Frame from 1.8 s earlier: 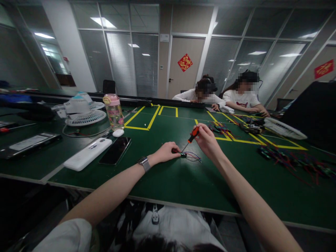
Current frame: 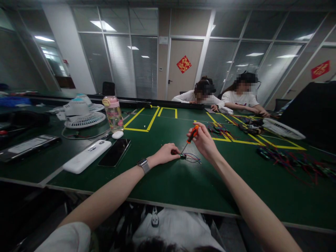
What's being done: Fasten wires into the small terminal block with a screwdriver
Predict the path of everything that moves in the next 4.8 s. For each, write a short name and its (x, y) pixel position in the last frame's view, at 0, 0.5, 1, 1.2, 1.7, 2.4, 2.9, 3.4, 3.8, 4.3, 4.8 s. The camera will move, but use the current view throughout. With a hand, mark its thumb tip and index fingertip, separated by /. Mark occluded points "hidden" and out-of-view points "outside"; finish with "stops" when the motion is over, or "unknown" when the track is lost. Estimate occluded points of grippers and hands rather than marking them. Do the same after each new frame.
right hand: (198, 128)/(194, 125) (198, 128)/(195, 126) (198, 129)/(196, 129) (198, 129)/(195, 127) (197, 129)/(195, 128) (198, 128)/(195, 125) (198, 129)/(194, 126) (193, 131)/(189, 128) (191, 130)/(188, 128) (195, 127)/(192, 127) (197, 127)/(193, 126)

